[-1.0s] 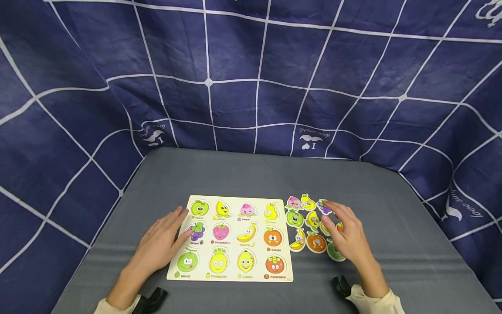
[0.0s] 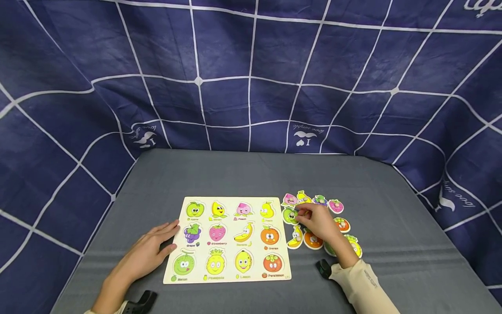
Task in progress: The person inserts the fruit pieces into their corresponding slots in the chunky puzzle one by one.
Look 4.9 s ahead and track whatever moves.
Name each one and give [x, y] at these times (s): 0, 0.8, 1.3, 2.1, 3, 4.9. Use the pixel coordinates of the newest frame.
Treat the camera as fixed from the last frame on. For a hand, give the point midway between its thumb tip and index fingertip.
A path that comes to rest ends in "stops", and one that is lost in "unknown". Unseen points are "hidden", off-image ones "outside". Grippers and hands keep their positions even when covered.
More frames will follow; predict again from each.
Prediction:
green apple puzzle piece: [290, 215] [290, 216] [289, 215] [283, 211] [268, 211] [241, 210]
right hand: [294, 216] [289, 218] [290, 218] [283, 213] [268, 212] [241, 210]

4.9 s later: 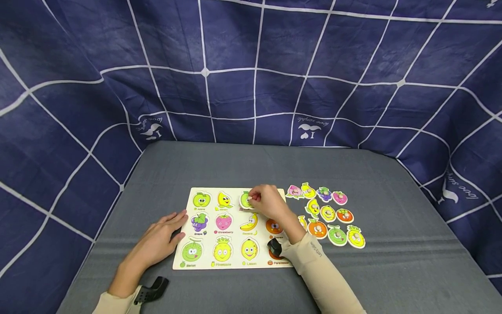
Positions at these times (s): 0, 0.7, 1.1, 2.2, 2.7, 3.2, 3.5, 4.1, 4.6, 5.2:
green apple puzzle piece: [247, 201] [237, 201] [231, 201] [218, 199] [213, 198] [207, 199] [205, 199] stops
right hand: [246, 201] [236, 201] [231, 200] [217, 199] [210, 198] [206, 199] [203, 199] [198, 199] [198, 200] [204, 196]

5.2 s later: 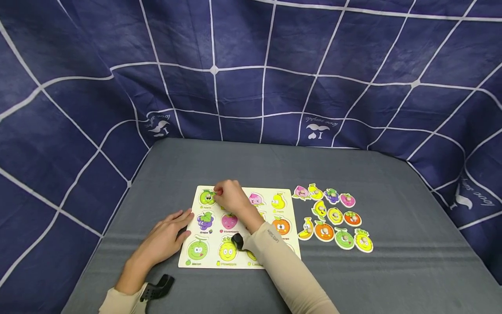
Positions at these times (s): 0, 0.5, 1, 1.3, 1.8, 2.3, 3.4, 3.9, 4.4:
right hand: [210, 195] [219, 195] [231, 192] [240, 193] [256, 193] [269, 194] [297, 201] [309, 204] [319, 208]

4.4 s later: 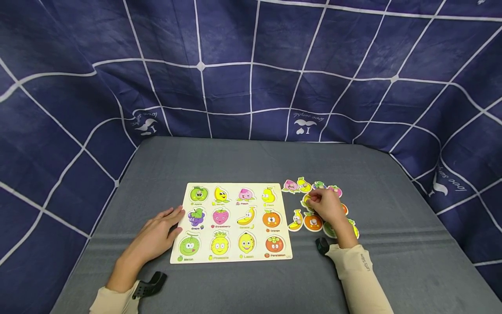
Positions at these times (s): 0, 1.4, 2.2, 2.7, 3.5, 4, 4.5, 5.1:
yellow mango puzzle piece: [307, 201] [307, 201] [304, 197] [299, 195] [284, 193] [272, 193] [262, 193] [252, 193]
right hand: [308, 201] [309, 203] [305, 200] [299, 198] [284, 195] [270, 196] [260, 196] [250, 196]

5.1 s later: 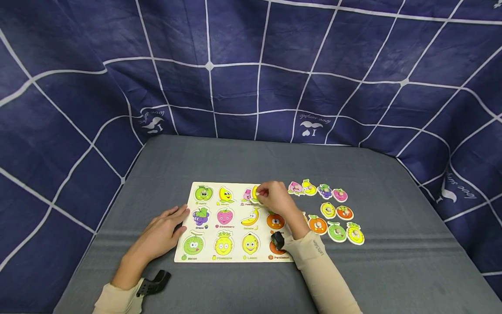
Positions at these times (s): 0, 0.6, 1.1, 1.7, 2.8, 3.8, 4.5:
yellow mango puzzle piece: [257, 194] [247, 194] [239, 194] [232, 194] [225, 193] stops
right hand: [255, 197] [244, 197] [237, 196] [229, 196] [222, 195] [227, 199] [237, 195]

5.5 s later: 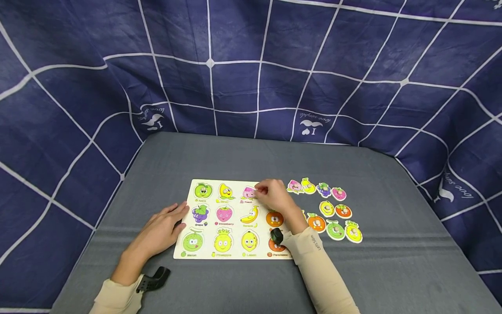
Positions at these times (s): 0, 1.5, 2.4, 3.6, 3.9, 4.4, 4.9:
pink peach puzzle piece: [294, 187] [292, 185] [293, 185] [293, 185] [291, 184] [284, 186] [276, 188]
right hand: [252, 192] [290, 185] [294, 187] [293, 186] [291, 186] [285, 188] [276, 190]

